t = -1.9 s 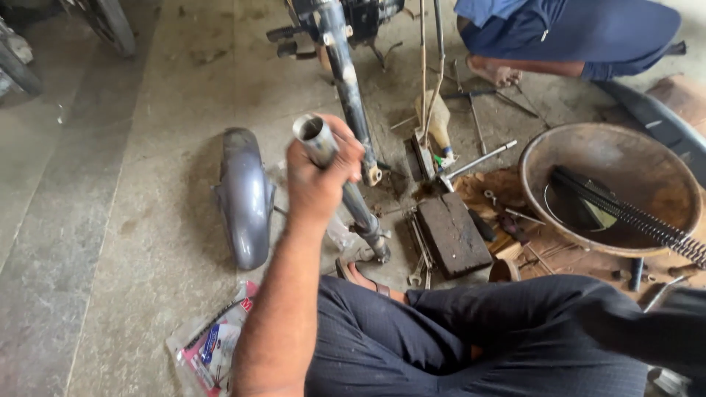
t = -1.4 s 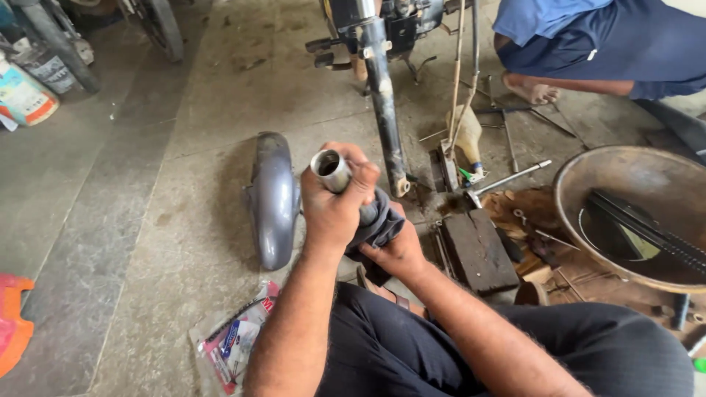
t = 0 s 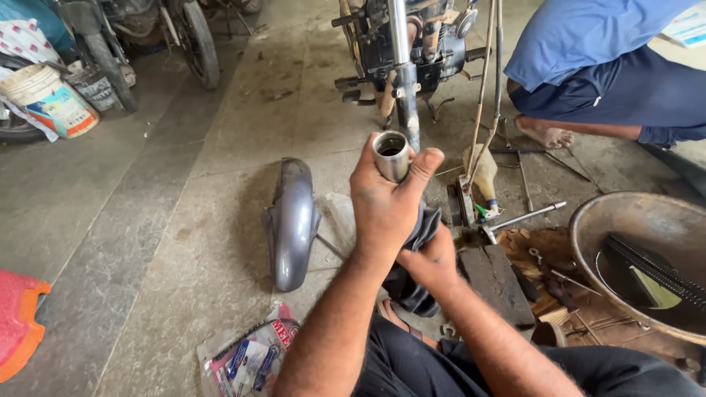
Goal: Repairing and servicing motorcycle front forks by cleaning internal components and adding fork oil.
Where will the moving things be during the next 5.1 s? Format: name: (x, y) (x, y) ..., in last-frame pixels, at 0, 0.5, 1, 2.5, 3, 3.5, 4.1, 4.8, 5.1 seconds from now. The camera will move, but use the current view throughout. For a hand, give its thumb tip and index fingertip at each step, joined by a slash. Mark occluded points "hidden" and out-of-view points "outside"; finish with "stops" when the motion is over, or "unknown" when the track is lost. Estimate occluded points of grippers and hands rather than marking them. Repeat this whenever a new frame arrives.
chrome and black fork leg: (398, 204) (398, 221) (417, 231) (405, 244) (422, 239) (420, 250) (424, 251) (431, 266) (442, 251)
dark grey rag: (415, 259) (411, 257) (418, 263) (418, 253) (422, 229) (518, 130) (467, 372) stops
left hand: (434, 154)/(407, 163) (423, 186)/(406, 190) (402, 260)/(406, 236) (391, 252)/(414, 246) (399, 256)/(417, 246) (396, 254)/(423, 262) (400, 250)/(428, 265) (422, 270)/(432, 264) (410, 265)/(436, 283)
right hand: (392, 249)/(400, 220) (394, 255)/(401, 231) (410, 255)/(411, 240) (406, 268)/(416, 234) (400, 247)/(406, 226) (530, 87)/(564, 69) (436, 320)/(445, 283) (406, 270)/(413, 266) (406, 241)/(418, 248)

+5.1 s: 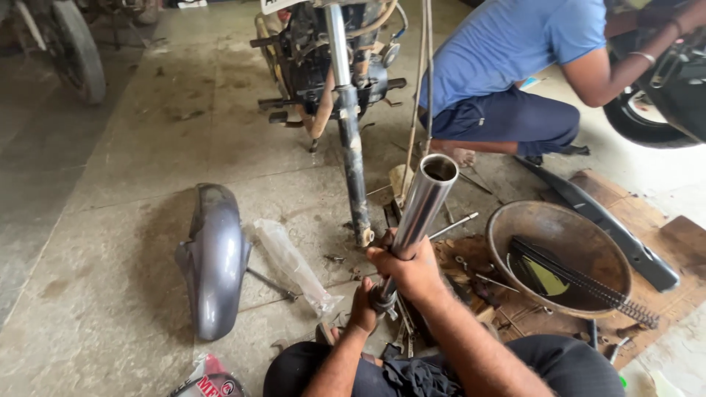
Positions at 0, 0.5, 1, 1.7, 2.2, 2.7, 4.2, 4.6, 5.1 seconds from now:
chrome and black fork leg: (399, 259) (395, 246) (323, 271) (298, 290) (330, 380) (335, 357) (379, 347) stops
dark grey rag: (417, 375) (417, 375) (417, 375) (417, 375) (417, 375) (417, 375) (436, 378) (454, 357) (450, 279)
white plastic spacer tube: hidden hidden hidden hidden hidden hidden (407, 295) (404, 290) (407, 265)
left hand: (363, 277)/(389, 292) (390, 296)/(386, 260) (341, 256)/(335, 258) (301, 276)/(299, 272) outside (357, 382)/(342, 372) (420, 331)/(385, 262) (422, 324)/(379, 258) (424, 306)/(377, 234)
right hand: (373, 253)/(385, 259) (373, 250)/(380, 244) (461, 325)/(468, 312) (618, 333)/(645, 326) (620, 314)/(625, 312) outside outside/(449, 383) (493, 351)/(491, 346) (485, 252)/(487, 259)

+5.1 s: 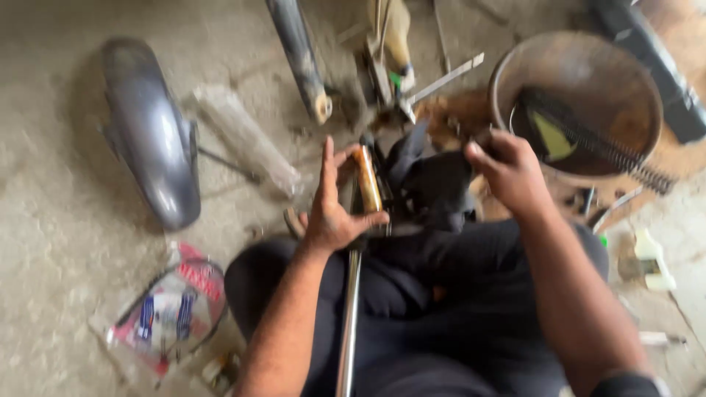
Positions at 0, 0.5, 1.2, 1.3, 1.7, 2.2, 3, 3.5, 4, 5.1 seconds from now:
dark grey rag: (428, 185) (457, 175) (406, 190) (403, 186) (414, 198) (406, 168) (406, 174) (405, 176) (411, 188) (405, 185)
white plastic spacer tube: (367, 180) (397, 159) (391, 160) (392, 162) (413, 158) (415, 143) (411, 146) (409, 147) hidden hidden
left hand: (388, 226)/(327, 143) (414, 198)/(369, 120) (407, 191)/(372, 140) (408, 192)/(375, 141) (403, 203)/(362, 138) (401, 201)/(363, 140) (400, 203)/(367, 144) (399, 200)/(367, 144) (406, 205)/(384, 151) (407, 201)/(386, 147)
right hand: (472, 154)/(474, 161) (489, 139)/(477, 135) (404, 199)/(400, 152) (396, 195)/(395, 150) (418, 166)/(411, 164) (416, 172)/(420, 128) (413, 170)/(412, 141) (413, 160)/(410, 139) (424, 154)/(416, 157) (404, 166)/(397, 161)

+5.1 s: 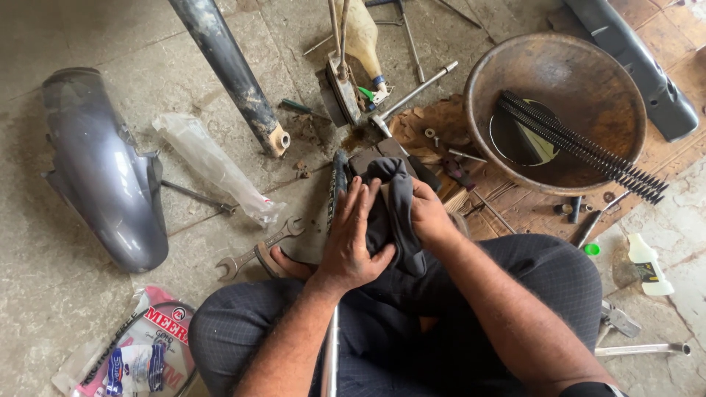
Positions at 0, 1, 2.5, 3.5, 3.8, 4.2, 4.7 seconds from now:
dark grey rag: (393, 215) (402, 231) (367, 212) (366, 221) (370, 211) (403, 223) (366, 216)
white plastic spacer tube: hidden (387, 201) (350, 190) (340, 197) (336, 199) (314, 194) (327, 192)
left hand: (395, 239)/(366, 187) (406, 236)/(357, 182) (345, 202)/(337, 182) (319, 194)/(328, 183) (298, 186)/(316, 184) (283, 182)/(303, 183) (293, 182)/(312, 181)
right hand: (391, 193)/(383, 186) (391, 205)/(383, 195) (375, 222)/(366, 191) (369, 229)/(361, 196) (380, 217)/(374, 200) (434, 186)/(420, 184) (372, 241)/(361, 207)

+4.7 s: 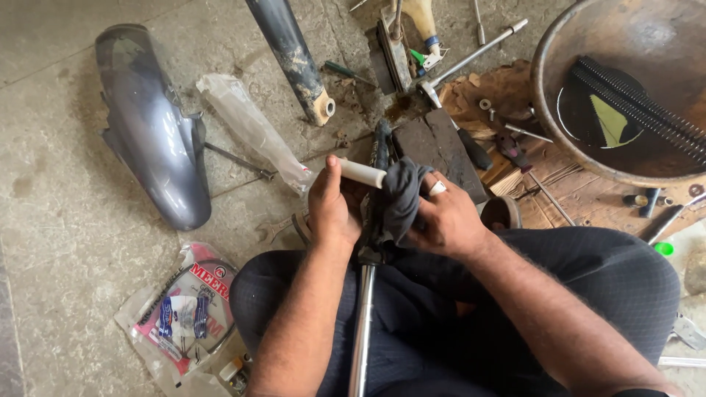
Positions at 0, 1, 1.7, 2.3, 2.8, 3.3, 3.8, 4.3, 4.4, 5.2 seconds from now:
dark grey rag: (402, 201) (455, 191) (424, 200) (418, 205) (434, 176) (458, 167) (440, 183) (441, 184) (435, 191) (442, 187)
white plastic spacer tube: (362, 173) (378, 183) (373, 192) (337, 197) (362, 207) (378, 204) (368, 222) (373, 231) (353, 209) (356, 198)
left hand: (327, 161)/(346, 161) (393, 191)/(385, 165) (378, 196)/(368, 163) (306, 161)/(316, 154) (368, 172)/(363, 164) (404, 201)/(395, 198) (394, 193)/(392, 195) (381, 183)/(383, 190) (335, 166)/(347, 172) (326, 175)/(339, 173)
right hand: (405, 227)/(397, 192) (485, 173)/(478, 160) (418, 226)/(411, 201) (431, 202)/(456, 196) (481, 154)/(466, 139) (518, 133)/(506, 118) (490, 149)/(491, 144) (413, 204)/(414, 187) (423, 192)/(424, 185) (386, 224)/(380, 205)

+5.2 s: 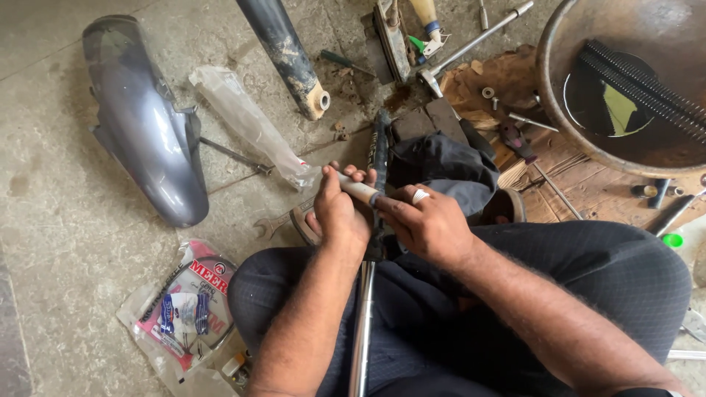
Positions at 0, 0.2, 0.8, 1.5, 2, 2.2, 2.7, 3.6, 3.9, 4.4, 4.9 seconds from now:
dark grey rag: (443, 176) (444, 177) (432, 179) (433, 176) (429, 197) (433, 195) (435, 180) (434, 181) (434, 180) (430, 175) (437, 183)
white plastic spacer tube: (355, 189) (354, 185) (363, 183) (366, 187) (363, 192) (339, 180) (354, 183) (363, 187) (365, 182) (371, 183) (365, 183)
left hand: (324, 166)/(337, 163) (320, 164)/(331, 163) (318, 156)/(340, 150) (328, 157)/(345, 158) (312, 157)/(340, 159) (301, 158)/(326, 161) (328, 161)/(341, 159) (344, 166)/(357, 167) (348, 162)/(353, 157) (359, 168)/(356, 158) (353, 167)/(343, 157)
right hand: (385, 216)/(378, 196) (394, 226)/(379, 194) (400, 221)/(390, 197) (400, 226)/(387, 199) (405, 241)/(374, 212) (392, 246)/(373, 201) (390, 234)/(375, 192) (393, 212)/(394, 196) (401, 214)/(387, 190) (396, 199)/(409, 191) (395, 224)/(380, 192)

